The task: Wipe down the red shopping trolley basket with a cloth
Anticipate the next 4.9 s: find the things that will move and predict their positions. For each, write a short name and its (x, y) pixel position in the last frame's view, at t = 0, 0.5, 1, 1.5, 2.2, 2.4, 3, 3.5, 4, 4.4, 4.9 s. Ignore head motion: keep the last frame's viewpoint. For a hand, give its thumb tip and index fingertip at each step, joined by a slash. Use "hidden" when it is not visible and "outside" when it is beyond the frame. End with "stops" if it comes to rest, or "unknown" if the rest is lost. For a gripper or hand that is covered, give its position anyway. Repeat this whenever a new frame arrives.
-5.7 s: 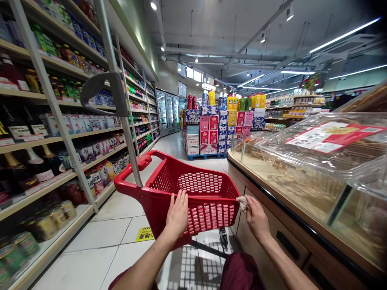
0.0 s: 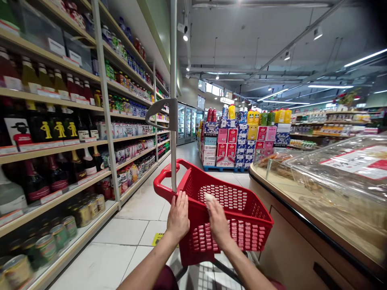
small white cloth: (209, 199) (183, 190) (210, 197) (249, 206) (249, 206) (224, 205) (241, 206) (257, 209) (244, 206) (220, 202) (186, 193)
left hand: (187, 217)/(188, 195) (175, 221)/(183, 205) (196, 211)/(196, 194) (210, 217)/(212, 200) (217, 223)/(219, 204) (215, 222)/(215, 204) (199, 216)/(200, 198) (205, 219)/(206, 201) (200, 217)/(201, 198) (197, 218)/(199, 198) (178, 209)/(183, 191)
right hand: (213, 212)/(208, 200) (188, 199)/(183, 190) (220, 210)/(212, 200) (248, 215)/(241, 204) (252, 218)/(243, 206) (237, 216)/(228, 205) (244, 218)/(236, 206) (257, 221)/(250, 208) (251, 218)/(243, 206) (231, 214)/(222, 203) (195, 207)/(188, 196)

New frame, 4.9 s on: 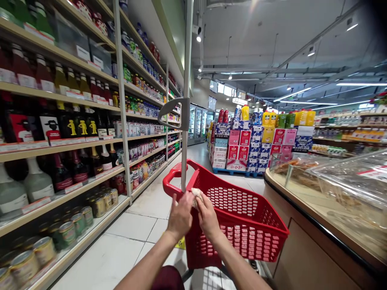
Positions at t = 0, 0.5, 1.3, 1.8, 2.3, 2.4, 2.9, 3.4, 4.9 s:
small white cloth: (196, 194) (186, 161) (177, 168) (179, 143) (182, 230) (183, 229) (187, 198) (200, 205) (269, 218)
left hand: (187, 209)/(193, 192) (171, 205)/(175, 187) (172, 209)/(176, 188) (172, 210)/(177, 188) (173, 210)/(177, 188) (173, 210)/(178, 188) (171, 210)/(177, 187) (187, 210)/(193, 191) (226, 227)/(232, 210)
right hand: (204, 209)/(198, 197) (186, 171)/(179, 161) (186, 180)/(174, 173) (187, 163)/(178, 154) (189, 237)/(182, 233) (189, 232)/(181, 227) (193, 218)/(186, 209) (208, 218)/(201, 209) (277, 241)/(269, 231)

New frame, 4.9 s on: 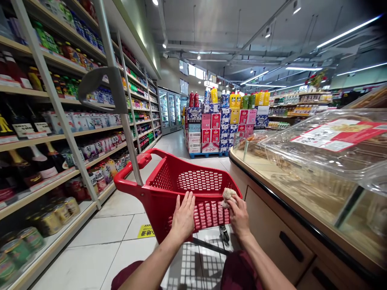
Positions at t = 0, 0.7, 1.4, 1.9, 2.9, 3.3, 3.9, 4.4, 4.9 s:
small white cloth: (228, 196) (239, 196) (203, 192) (227, 189) (231, 195) (216, 194) (173, 192) (153, 191) (164, 199)
left hand: (189, 216)/(194, 198) (186, 215)/(190, 196) (185, 217)/(185, 197) (186, 220)/(187, 198) (183, 219)/(182, 197) (180, 221)/(180, 197) (160, 216)/(162, 194) (143, 213)/(151, 194) (143, 215)/(151, 194)
right hand: (234, 215)/(228, 207) (244, 211)/(239, 206) (209, 201)/(202, 196) (234, 197)/(229, 188) (228, 204)/(223, 195) (211, 203)/(208, 195) (176, 200)/(174, 194) (158, 203)/(153, 197) (168, 211)/(159, 205)

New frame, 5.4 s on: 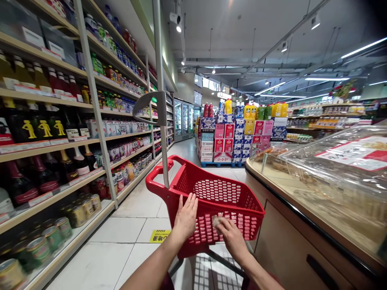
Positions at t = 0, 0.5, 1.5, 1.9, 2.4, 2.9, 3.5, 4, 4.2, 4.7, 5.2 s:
small white cloth: (218, 222) (230, 202) (257, 204) (251, 204) (211, 201) (170, 215) (158, 167) (158, 169) (159, 138) (218, 197) (241, 197)
left hand: (194, 216)/(199, 198) (206, 217)/(210, 199) (216, 220)/(218, 202) (201, 220)/(202, 199) (149, 203)/(153, 184) (149, 206)/(153, 186) (147, 207)/(154, 186) (147, 207)/(155, 186) (148, 207)/(155, 187) (176, 207)/(181, 188) (188, 211)/(192, 192)
right hand: (223, 223)/(214, 220) (238, 218)/(229, 211) (261, 220)/(256, 213) (255, 211)/(250, 201) (215, 205)/(209, 199) (175, 220)/(166, 217) (166, 173)/(152, 169) (166, 170)/(151, 168) (169, 151)/(155, 146) (216, 199)/(209, 194) (240, 204)/(232, 196)

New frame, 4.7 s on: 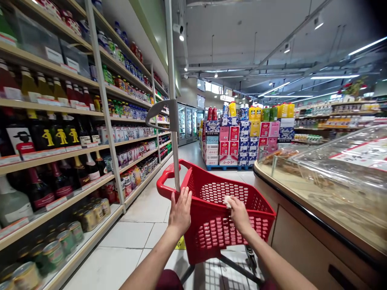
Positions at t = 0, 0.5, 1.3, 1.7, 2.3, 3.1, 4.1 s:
small white cloth: (228, 201) (251, 201) (264, 205) (256, 203) (218, 199) (188, 211) (227, 213)
left hand: (187, 211)/(191, 192) (198, 215)/(201, 196) (206, 219)/(207, 200) (206, 221)/(207, 201) (199, 216)/(197, 196) (176, 208)/(176, 189) (207, 210)/(209, 194)
right hand: (226, 203)/(219, 198) (251, 208)/(242, 200) (262, 209)/(254, 202) (253, 209)/(245, 200) (226, 206)/(219, 196) (193, 217)/(186, 213) (231, 215)/(224, 212)

